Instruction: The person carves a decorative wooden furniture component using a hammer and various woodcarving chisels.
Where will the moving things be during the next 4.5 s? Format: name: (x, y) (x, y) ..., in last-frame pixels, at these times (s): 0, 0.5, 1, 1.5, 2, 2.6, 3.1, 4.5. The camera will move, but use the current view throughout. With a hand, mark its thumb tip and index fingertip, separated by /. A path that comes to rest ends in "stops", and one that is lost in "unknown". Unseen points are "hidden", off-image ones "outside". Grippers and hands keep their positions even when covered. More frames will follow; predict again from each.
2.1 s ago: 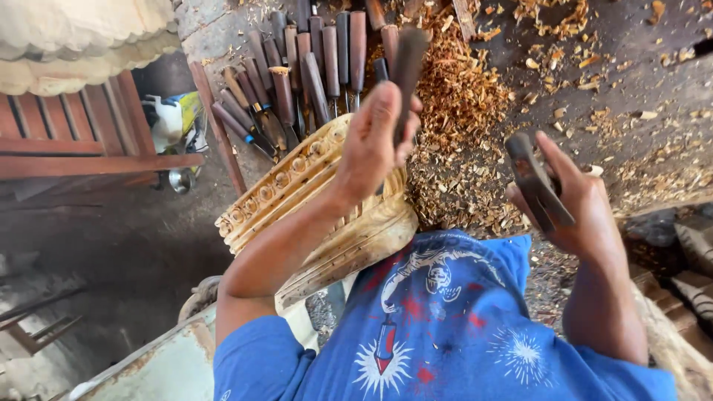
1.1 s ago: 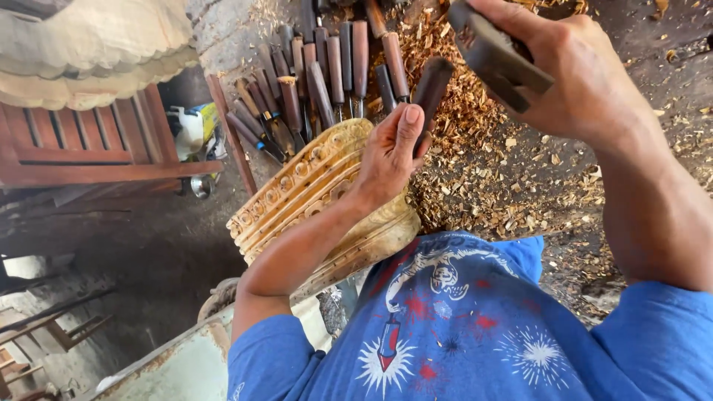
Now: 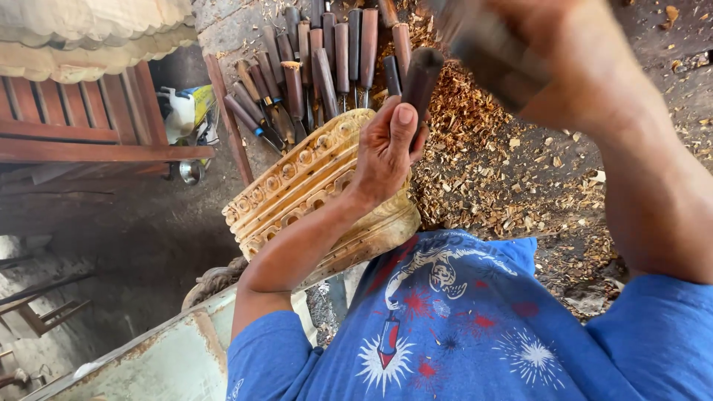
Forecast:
claw hammer with wooden handle: (499, 58) (495, 80) (477, 75) (538, 131) (580, 151) (612, 159) stops
long chisel with dark brown handle: (413, 104) (431, 121) (420, 115) (353, 86) (367, 82) (365, 127) (378, 123) (370, 97)
left hand: (405, 119)/(425, 126) (407, 122)/(428, 140) (404, 126)/(424, 131) (325, 72)/(379, 65) (352, 77)/(391, 70) (347, 124)/(396, 114) (362, 123)/(386, 92) (363, 95)/(368, 53)
right hand: (474, 68)/(468, 16) (498, 99)/(465, 21) (481, 81)/(469, 29) (509, 127)/(522, 74) (538, 141)/(565, 99) (355, 110)/(313, 52) (340, 82)/(343, 102) (316, 39)/outside

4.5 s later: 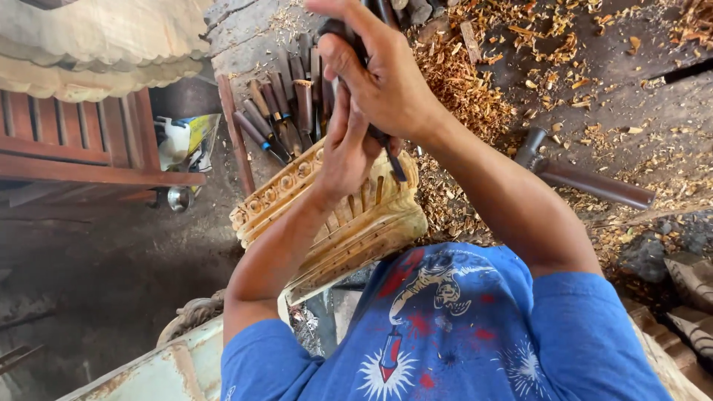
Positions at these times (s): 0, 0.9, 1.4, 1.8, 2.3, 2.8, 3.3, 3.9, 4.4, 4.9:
long chisel with dark brown handle: (368, 106) (366, 117) (366, 125) (359, 124) (368, 124) (368, 133) (362, 120) (300, 134) (327, 201) (368, 231)
left hand: (360, 106)/(365, 72) (392, 145)/(384, 117) (389, 150)/(382, 124) (384, 149)/(380, 133) (385, 152)/(377, 130) (392, 157)/(381, 130) (390, 155)/(380, 133) (349, 142)/(332, 131) (370, 197)/(359, 176) (379, 210)/(369, 196)
right hand: (325, 50)/(317, 1) (332, 66)/(328, 47) (332, 76)/(325, 61) (320, 80)/(317, 62) (331, 74)/(324, 58) (333, 85)/(326, 58) (331, 81)/(330, 56) (340, 94)/(327, 28) (319, 204)/(296, 153) (271, 383)/(304, 325)

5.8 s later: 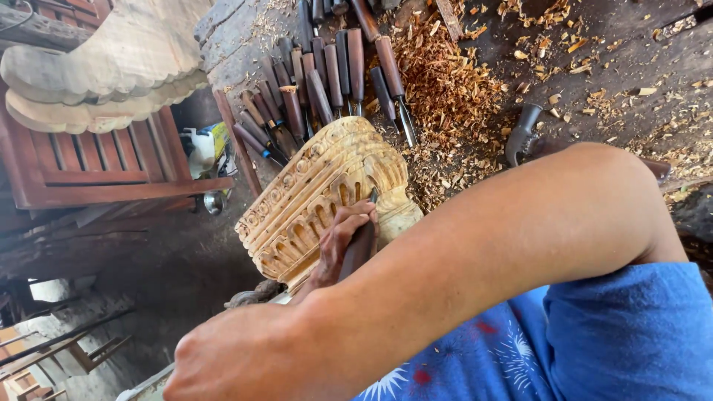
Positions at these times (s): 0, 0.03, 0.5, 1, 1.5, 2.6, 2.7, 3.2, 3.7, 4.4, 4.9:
long chisel with dark brown handle: (355, 254) (355, 254) (262, 234) (240, 219) (191, 172) (371, 76) stops
left hand: (378, 224)/(362, 217) (379, 226)/(363, 217) (315, 200)/(290, 198) (292, 198)/(266, 197) (269, 155)/(243, 147) (294, 73)/(301, 77) (297, 97)/(303, 100) (305, 114)/(307, 114) (374, 106)/(354, 97) (362, 84)/(341, 74) (375, 105)/(373, 103)
right hand: outside/(251, 382) outside/(254, 381) (310, 206)/(282, 168) (404, 218)/(389, 193) (436, 185)/(439, 148) (482, 165)/(477, 150) (482, 163)/(477, 149) (490, 155)/(486, 144) (454, 174)/(443, 130) (447, 178)/(440, 130) (435, 187)/(433, 137)

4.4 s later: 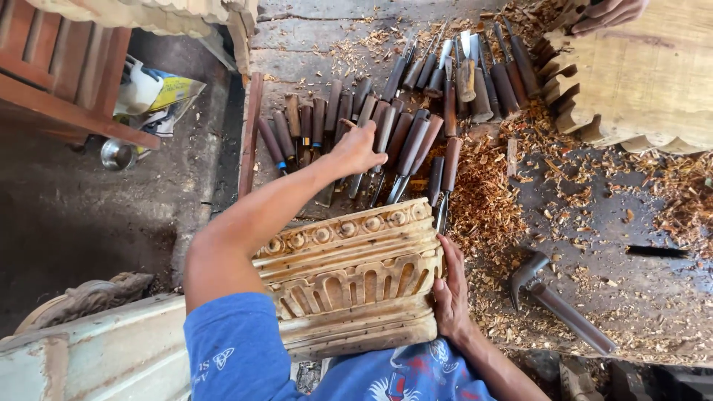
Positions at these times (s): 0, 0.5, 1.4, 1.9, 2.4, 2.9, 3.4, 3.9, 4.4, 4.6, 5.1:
thin chisel with black handle: (418, 118) (418, 118) (418, 118) (418, 118) (418, 118) (363, 130) (560, 333) (513, 337) (520, 338) (499, 319) (531, 329)
carved wooden furniture piece: (351, 282) (351, 282) (351, 282) (351, 282) (351, 282) (351, 282) (351, 282) (329, 270) stops
left hand: (383, 156)/(369, 135) (375, 174)/(372, 172) (384, 161)/(375, 160) (391, 168)/(379, 171) (387, 170)/(379, 171) (365, 146)/(361, 152) (441, 255)/(450, 234) (377, 191)/(376, 162) (379, 201)/(373, 169) (384, 203)/(381, 174) (383, 201)/(380, 178)
right hand: (439, 282)/(442, 238) (430, 285)/(437, 241) (431, 289)/(437, 244) (427, 292)/(434, 247) (423, 292)/(434, 250) (458, 275)/(476, 233) (617, 348)/(612, 287) (535, 385)/(532, 327) (522, 386)/(524, 327) (512, 344)/(505, 300) (593, 392)/(563, 321)

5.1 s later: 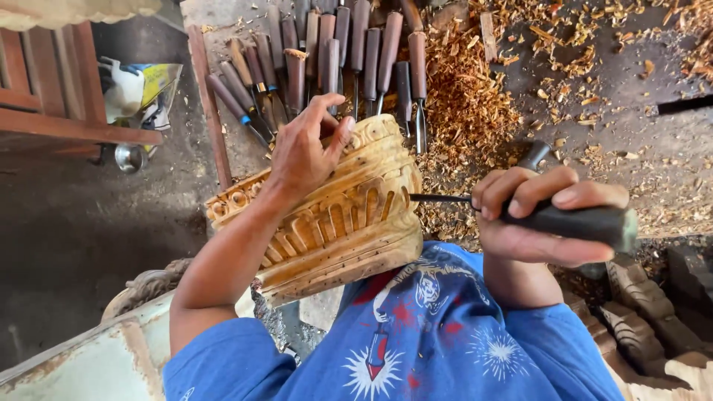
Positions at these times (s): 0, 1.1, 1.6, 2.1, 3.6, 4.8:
long chisel with dark brown handle: (370, 74) (370, 74) (370, 74) (370, 74) (370, 74) (273, 69)
thin chisel with black handle: (529, 214) (470, 131) (428, 103) stops
carved wooden furniture piece: (320, 214) (318, 226) (324, 199) stops
left hand: (350, 123)/(340, 98) (343, 114)/(337, 99) (309, 55)/(308, 48) (321, 73)/(309, 47) (372, 112)/(361, 112) (330, 101)/(321, 96)
right hand: (610, 264)/(567, 196) (463, 108)/(488, 60) (453, 109)/(460, 85) (431, 200)/(432, 160) (408, 204)/(417, 155) (394, 217)/(392, 183)

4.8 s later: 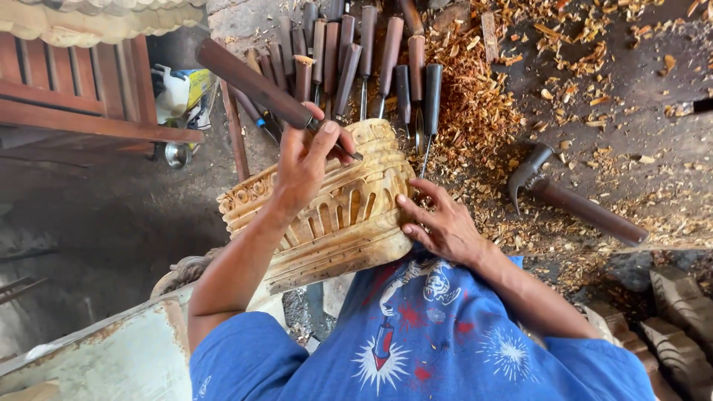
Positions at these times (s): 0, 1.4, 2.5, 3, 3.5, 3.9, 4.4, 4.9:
long chisel with dark brown handle: (281, 104) (356, 122) (371, 114) (387, 121) (387, 126) (316, 95) (489, 210) (509, 202)
left hand: (333, 127)/(328, 121) (384, 152)/(371, 123) (393, 155)/(384, 129) (397, 156)/(392, 126) (397, 161)/(393, 123) (363, 132)/(357, 111) (463, 225)/(476, 179) (296, 144)/(281, 118)
right hand: (407, 227)/(403, 195) (146, 51)/(244, 39) outside/(298, 32) (244, 35)/(331, 72) (281, 55)/(367, 86) (427, 82)/(398, 56) (523, 233)/(513, 167) (613, 209)/(550, 204)

